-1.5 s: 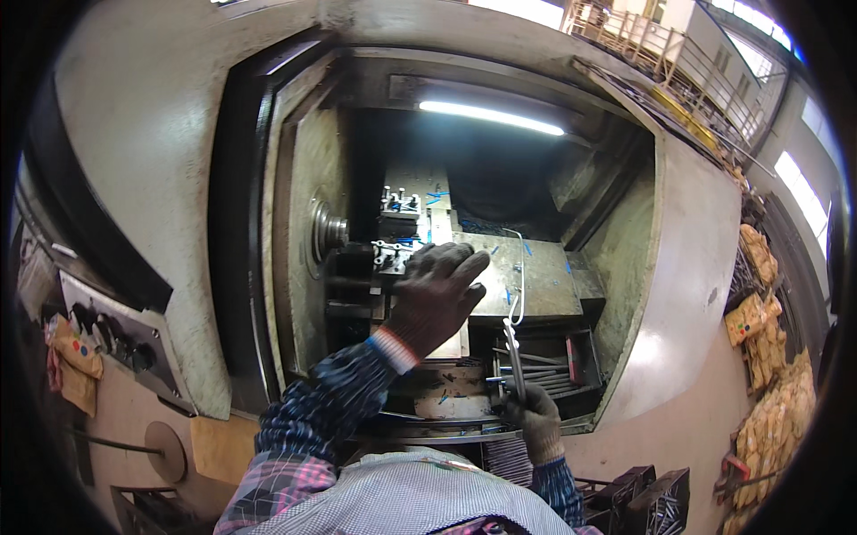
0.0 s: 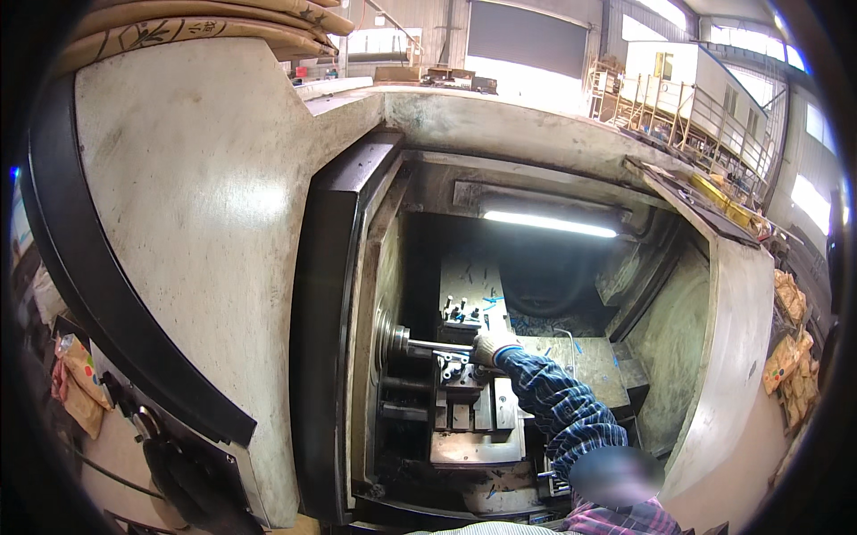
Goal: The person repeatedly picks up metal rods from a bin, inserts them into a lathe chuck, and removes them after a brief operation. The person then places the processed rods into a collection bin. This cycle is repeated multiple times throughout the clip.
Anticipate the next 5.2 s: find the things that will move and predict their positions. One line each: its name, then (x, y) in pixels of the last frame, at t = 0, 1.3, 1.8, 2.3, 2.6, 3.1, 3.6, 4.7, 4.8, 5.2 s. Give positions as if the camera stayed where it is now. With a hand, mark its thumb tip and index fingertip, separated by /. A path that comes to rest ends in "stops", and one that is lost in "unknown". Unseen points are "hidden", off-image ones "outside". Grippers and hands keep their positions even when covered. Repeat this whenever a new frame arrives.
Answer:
steel rod: (445, 348) (402, 340) (430, 344) hidden hidden hidden hidden hidden hidden hidden
left hand: (176, 453)/(153, 444) (199, 476)/(176, 460) (312, 446)/(285, 419) (612, 449)/(624, 419) (679, 455)/(692, 426) (692, 426)/(704, 403) (675, 407)/(687, 386) (695, 416)/(700, 395) (702, 426)/(706, 407) (705, 430)/(708, 412)
right hand: (470, 352)/(476, 344) (415, 340)/(420, 328) (445, 359)/(450, 346) (636, 393)/(641, 382) (708, 435)/(715, 422) unknown

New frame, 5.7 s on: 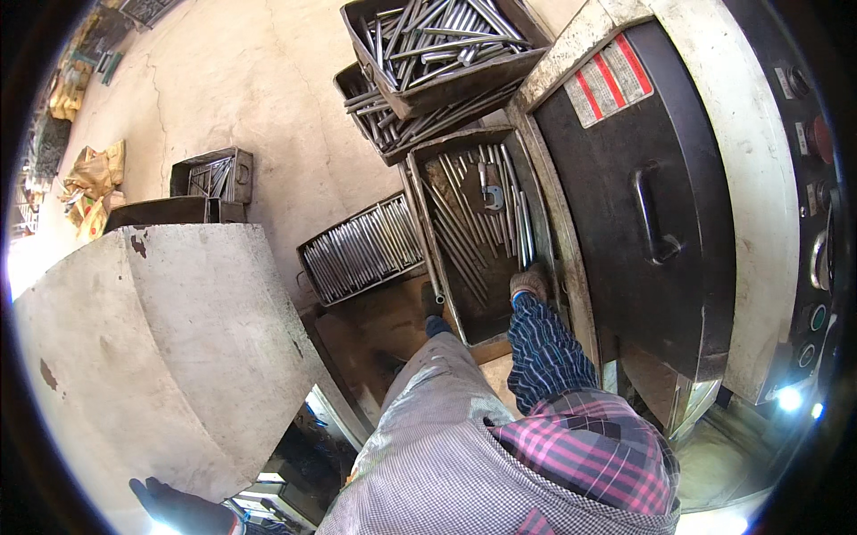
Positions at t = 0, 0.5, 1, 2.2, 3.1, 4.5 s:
steel rod: (528, 234) (525, 232) (521, 245) (678, 411) (660, 418) hidden
steel rod with machined tip: hidden hidden hidden (774, 369) (745, 262) (733, 420)
left hand: (148, 482)/(135, 481) (146, 480)/(133, 480) (148, 480)/(129, 472) (547, 442)/(555, 425) (752, 270)/(754, 255) (794, 399)/(814, 329)
right hand: (514, 284)/(520, 283) (516, 275)/(524, 279) (512, 278)/(510, 282) (653, 447)/(657, 431) (637, 443)/(637, 437) (625, 360)/(613, 363)

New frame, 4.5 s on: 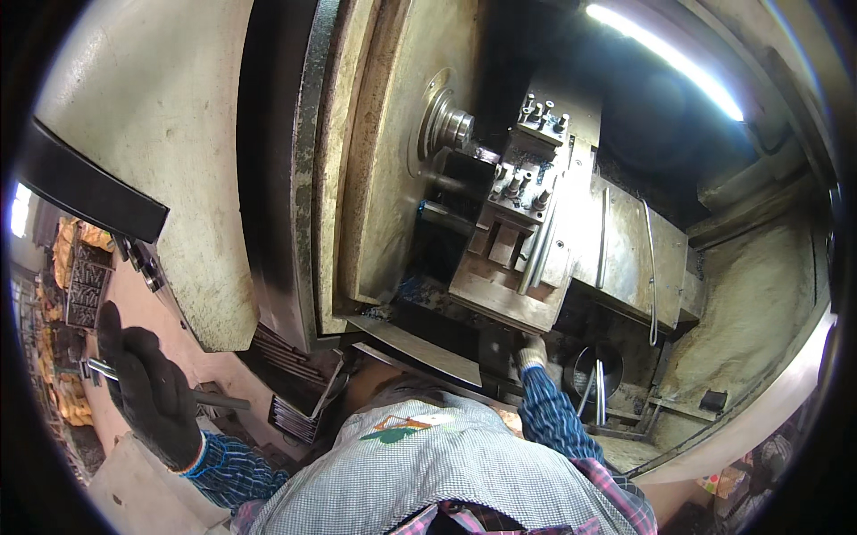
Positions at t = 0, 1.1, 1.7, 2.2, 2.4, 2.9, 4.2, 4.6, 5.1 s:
steel rod: hidden (511, 149) (503, 146) (481, 132) (477, 128) (474, 134) hidden hidden hidden
steel rod with machined tip: (167, 388) (144, 321) (145, 310) (140, 283) (167, 289) (174, 261) (261, 526) outside outside
left hand: (120, 348)/(113, 306) (151, 282)/(133, 279) (156, 281)/(136, 271) (143, 264)/(134, 248) (161, 269)/(144, 253) (174, 261)/(162, 242) (270, 532)/(227, 507) outside outside
right hand: (511, 332)/(513, 340) (539, 162)/(545, 161) (525, 158)/(525, 160) (478, 146)/(480, 137) (472, 152)/(480, 125) (478, 176)/(484, 124) outside/(222, 530) outside outside

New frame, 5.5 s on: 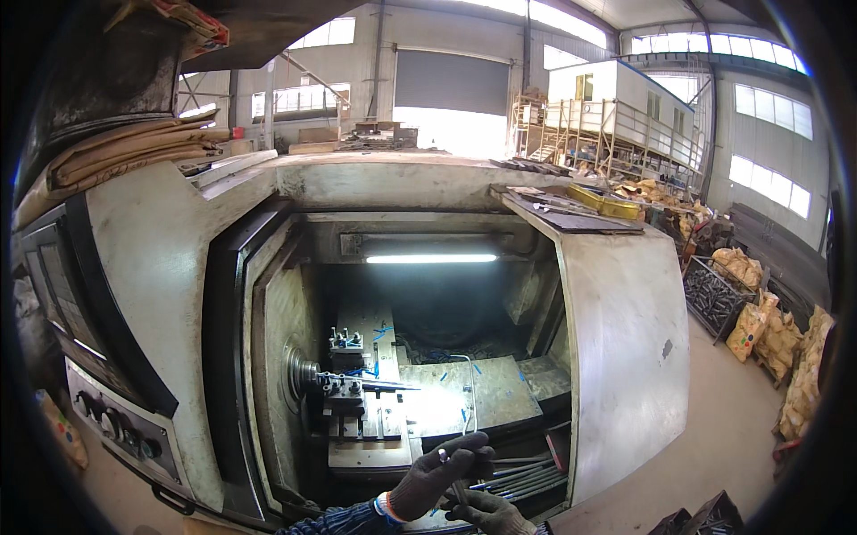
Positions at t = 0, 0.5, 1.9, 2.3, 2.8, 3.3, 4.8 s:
steel rod with machined tip: (455, 484) (448, 479) (465, 481) (469, 484) (472, 493) (482, 504) (350, 376)
left hand: (461, 455)/(478, 439) (439, 446)/(448, 436) (451, 417)/(439, 407) (440, 373)/(427, 370) (330, 369)/(324, 365) (335, 381)/(334, 378) (130, 450)/(113, 435)
right hand: (456, 509)/(447, 491) (452, 492)/(447, 479) (479, 501)/(478, 501) (485, 504)/(484, 505) (493, 514)/(491, 515) (504, 527)/(499, 533) (369, 379)/(376, 380)

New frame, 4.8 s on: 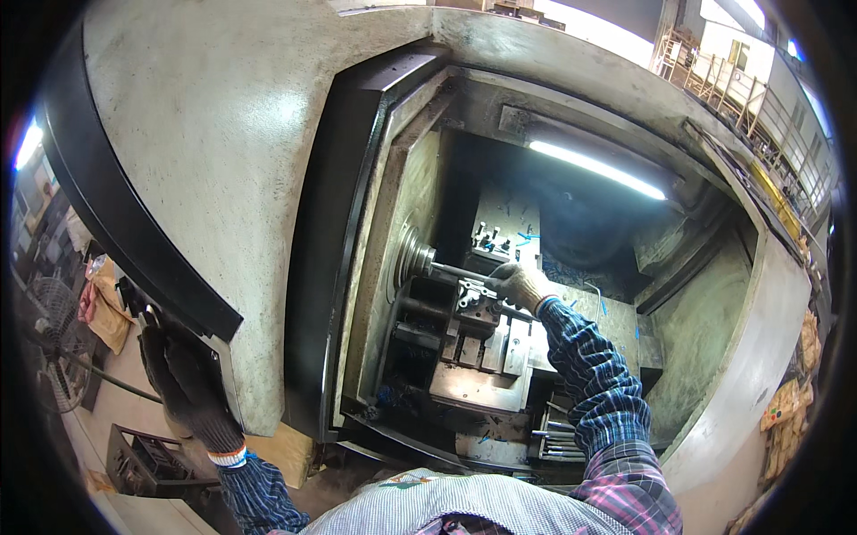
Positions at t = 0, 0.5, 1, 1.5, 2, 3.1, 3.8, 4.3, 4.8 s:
steel rod with machined tip: (467, 274) (461, 272) (443, 260) (444, 262) (443, 269) (443, 269) (443, 269) (443, 269) hidden
bunch of steel rods: (513, 313) (513, 313) hidden hidden hidden hidden (495, 329) (504, 388) (492, 476)
left hand: (169, 354)/(151, 331) (186, 356)/(164, 348) (186, 358)/(164, 345) (211, 374)/(187, 358) (209, 366)/(185, 347) (202, 368)/(185, 345) (223, 386)/(198, 359) (356, 427)/(362, 402) (364, 441)/(371, 413)
right hand: (486, 282)/(491, 284) (482, 285)/(487, 277) (436, 287)/(445, 266) (439, 287)/(449, 265) (448, 220)/(460, 175) (514, 205)/(531, 209) (496, 353)/(519, 334) (499, 427)/(519, 409) (471, 503)/(483, 497)

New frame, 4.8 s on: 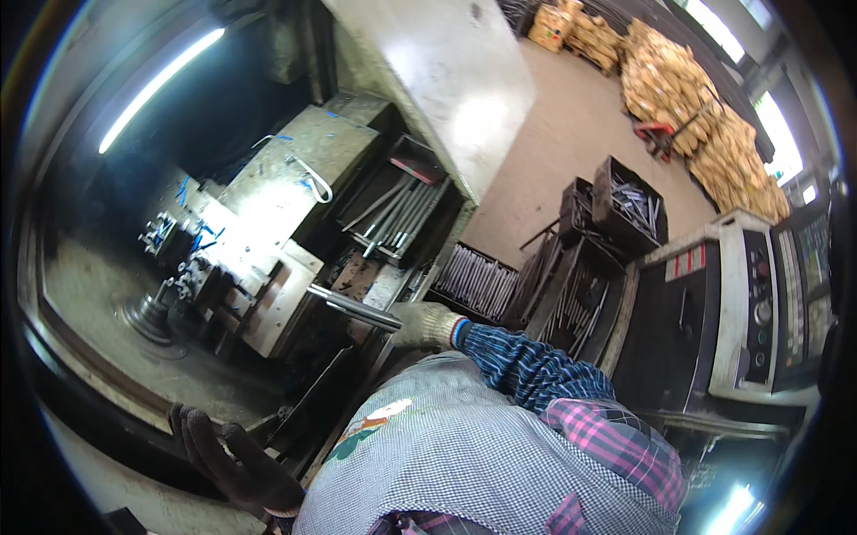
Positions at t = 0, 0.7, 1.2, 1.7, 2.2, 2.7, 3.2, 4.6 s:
bunch of steel rods: (364, 312) (586, 332) (549, 366) (555, 366) (562, 366) (562, 366) (562, 366) hidden
left hand: (224, 433)/(193, 412) (489, 210)/(496, 175) (493, 149)/(496, 129) (502, 155)/(506, 137) (516, 165)/(519, 148) (565, 253)/(574, 238) (598, 312)/(608, 300) (689, 430)/(696, 430)
right hand: (399, 340)/(402, 325) (576, 355)/(577, 357) (537, 350)/(535, 358) (541, 337)/(538, 356) (547, 396)/(545, 402) (484, 479)/(485, 483) (534, 483)/(521, 486) (646, 490)/(652, 492)

